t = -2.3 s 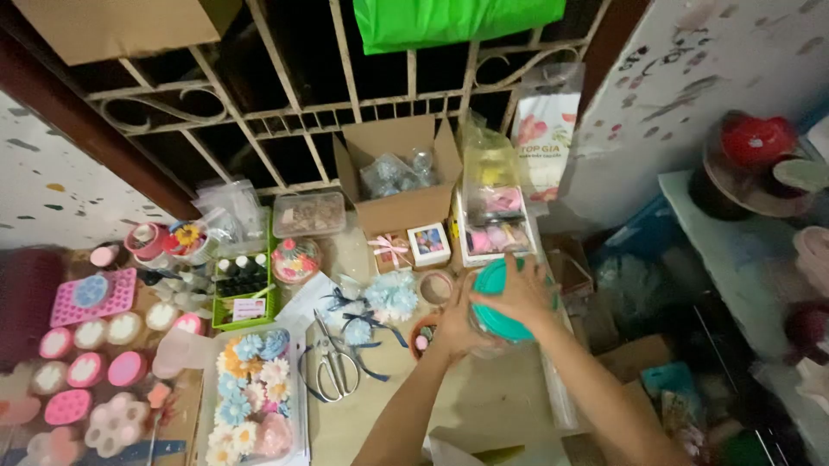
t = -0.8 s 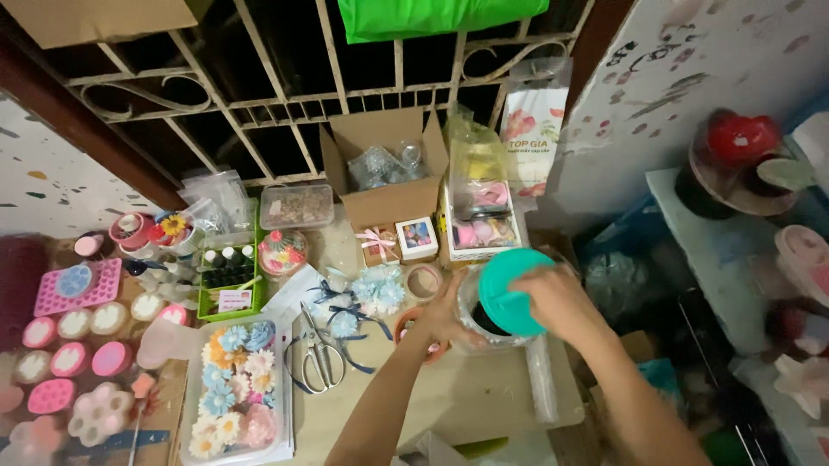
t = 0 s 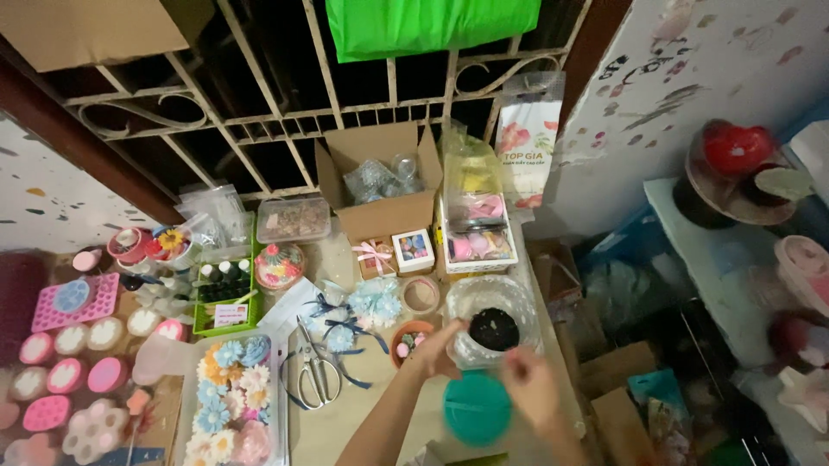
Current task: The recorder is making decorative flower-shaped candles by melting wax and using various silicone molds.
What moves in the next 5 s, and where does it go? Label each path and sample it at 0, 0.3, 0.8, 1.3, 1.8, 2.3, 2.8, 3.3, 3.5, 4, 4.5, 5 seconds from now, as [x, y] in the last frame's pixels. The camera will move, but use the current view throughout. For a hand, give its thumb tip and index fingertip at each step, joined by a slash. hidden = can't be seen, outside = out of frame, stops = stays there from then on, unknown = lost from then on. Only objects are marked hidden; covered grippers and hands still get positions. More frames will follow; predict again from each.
clear plastic wax jar: [492, 320] [492, 335] [494, 351] [494, 353] [492, 349] [495, 346] [495, 340] [497, 343] [498, 341] [492, 335] [485, 326] [474, 318]
small black bowl: [494, 329] [494, 329] [497, 351] [493, 346] [497, 346] [492, 358] [498, 334] [488, 334] [485, 336] [490, 337] [502, 334] [500, 321]
left hand: [459, 321]/[464, 319] [471, 349]/[447, 329] [479, 395]/[450, 353] [473, 395]/[448, 355] [478, 385]/[451, 348] [471, 395]/[456, 347] [473, 370]/[451, 313] [466, 371]/[457, 309] [467, 371]/[458, 310] [475, 366]/[452, 308] [475, 355]/[447, 306] [469, 338]/[438, 303]
right hand: [505, 363]/[504, 360] [520, 315]/[510, 302] [498, 365]/[496, 366] [489, 340]/[489, 348] [477, 339]/[525, 341] [475, 344]/[506, 329] [474, 346]/[514, 329] [470, 344]/[494, 320] [470, 344]/[489, 323] [489, 343]/[494, 331] [513, 336]/[518, 329] [526, 329]/[527, 310]

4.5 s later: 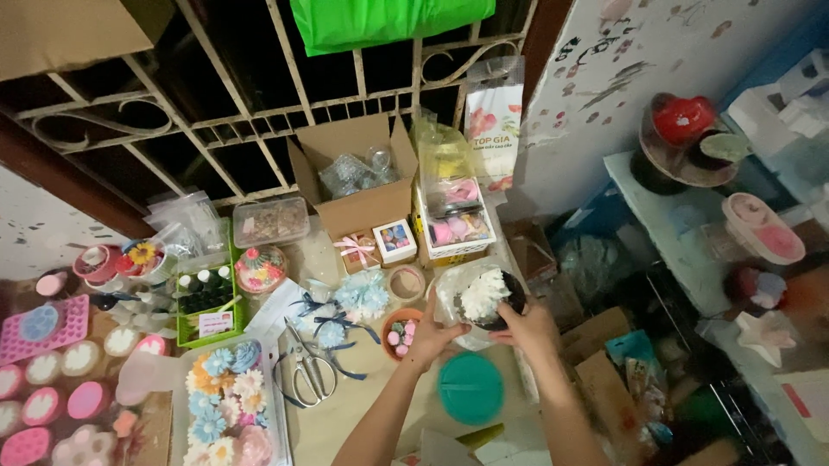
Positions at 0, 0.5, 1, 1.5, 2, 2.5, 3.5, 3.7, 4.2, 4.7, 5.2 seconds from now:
clear plastic wax jar: [471, 304] [459, 299] [489, 290] stops
small black bowl: [492, 299] [495, 280] [347, 294] [101, 364] outside outside outside outside outside [145, 399] [401, 462]
left hand: [467, 328]/[435, 286] [459, 313]/[425, 286] [288, 305]/[297, 301] [5, 385]/[60, 359] outside outside outside outside outside outside [48, 417]/[47, 393]
right hand: [500, 305]/[504, 299] [512, 296]/[511, 279] [367, 308]/[364, 286] [115, 381]/[126, 362] outside outside outside outside outside [151, 421]/[157, 415] outside

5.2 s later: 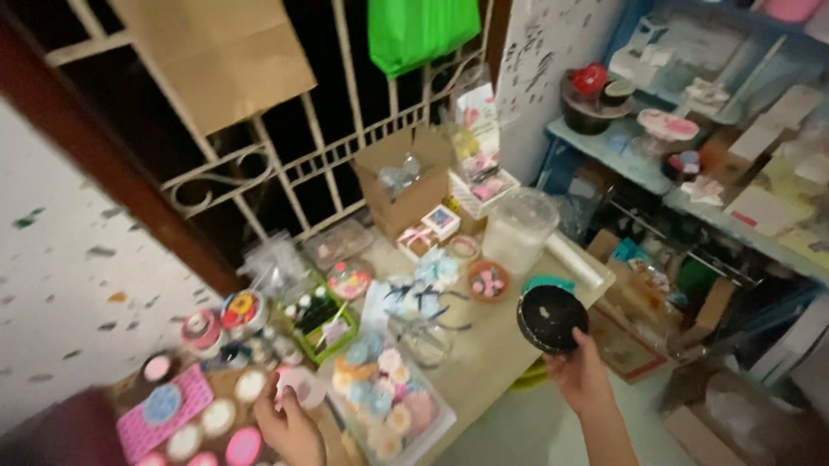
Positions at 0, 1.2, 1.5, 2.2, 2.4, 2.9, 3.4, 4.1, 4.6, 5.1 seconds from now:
clear plastic wax jar: [519, 230] [525, 221] [526, 215] [522, 219] [523, 218] [524, 222] [530, 215] [525, 218] [525, 225] [526, 230]
small black bowl: [552, 320] [511, 255] [504, 249] [506, 243] [508, 237] [519, 220] [507, 246] [513, 224] [532, 209] [501, 198]
left hand: [288, 390]/[275, 378] [539, 236]/[489, 207] [538, 233]/[488, 206] [538, 233]/[489, 208] [538, 235]/[489, 205] [536, 238]/[487, 208] [544, 236]/[491, 207] [537, 239]/[488, 207] [532, 248]/[484, 211] [449, 213]/[477, 196]
right hand: [576, 331]/[562, 326] [503, 239]/[514, 243] [497, 249]/[505, 245] [504, 241]/[504, 249] [505, 233]/[506, 242] [519, 212]/[520, 217] [493, 230]/[493, 237] [514, 215]/[515, 222] [549, 209]/[543, 215] [525, 198]/[512, 193]

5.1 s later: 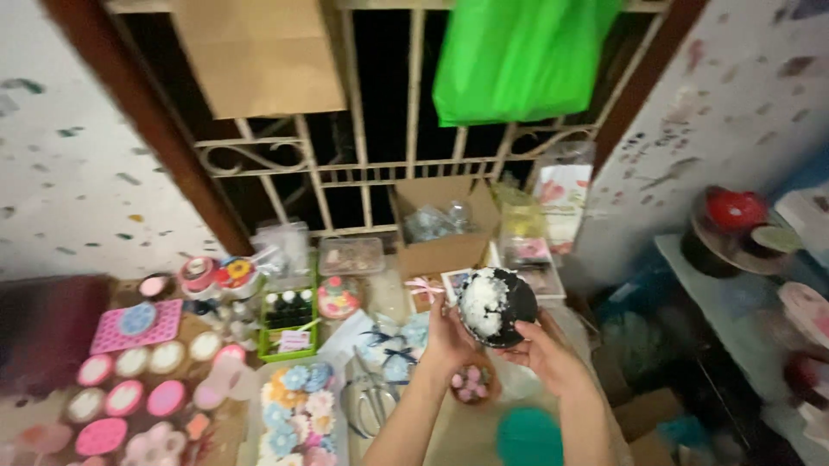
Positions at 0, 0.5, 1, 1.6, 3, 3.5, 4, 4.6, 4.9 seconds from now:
small black bowl: [499, 307] [221, 364] [91, 351] outside [3, 303] [334, 339] [518, 327] [531, 346] [534, 338]
left hand: [440, 289]/[484, 287] [172, 357]/[217, 336] [27, 399]/[80, 368] outside outside outside [190, 383]/[188, 382] [316, 405]/[317, 403] [369, 392]/[366, 390]
right hand: [522, 324]/[517, 307] [259, 379]/[256, 370] [124, 362]/[128, 359] outside [37, 306]/[43, 303] [385, 354]/[364, 351] [533, 333]/[547, 338] [532, 336]/[540, 337] [592, 372]/[598, 388]

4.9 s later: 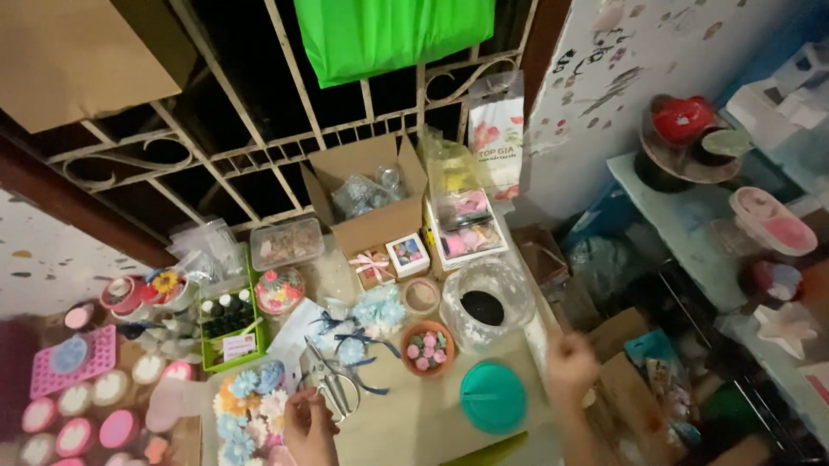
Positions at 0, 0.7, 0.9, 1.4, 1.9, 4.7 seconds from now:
teal round lid: [492, 396] [535, 327] [493, 295] [491, 289] [490, 293] hidden
left hand: [316, 395]/[314, 393] [394, 377]/[389, 367] [470, 361]/[446, 309] [492, 345]/[446, 291] [488, 345]/[448, 288] unknown
right hand: [542, 330]/[551, 343] [538, 341]/[552, 314] [491, 310]/[505, 281] [480, 327]/[490, 279] [466, 309]/[489, 255] [127, 424]/[139, 398]

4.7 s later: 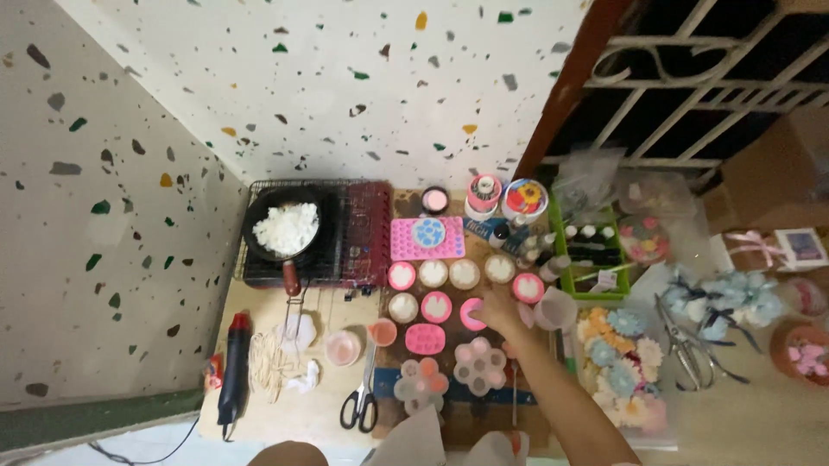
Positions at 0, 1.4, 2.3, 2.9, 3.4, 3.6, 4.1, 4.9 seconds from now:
round white silicone flower mold: [465, 273] [443, 331] [441, 346] [455, 333] [470, 335] [464, 358] [467, 330] [475, 322]
right hand: [472, 318]/[479, 298] [443, 350]/[467, 309] [474, 321]/[460, 321] [481, 345]/[473, 340] [485, 349]/[483, 336] [489, 360]/[478, 355] [491, 353]/[483, 330] [485, 352]/[484, 328]

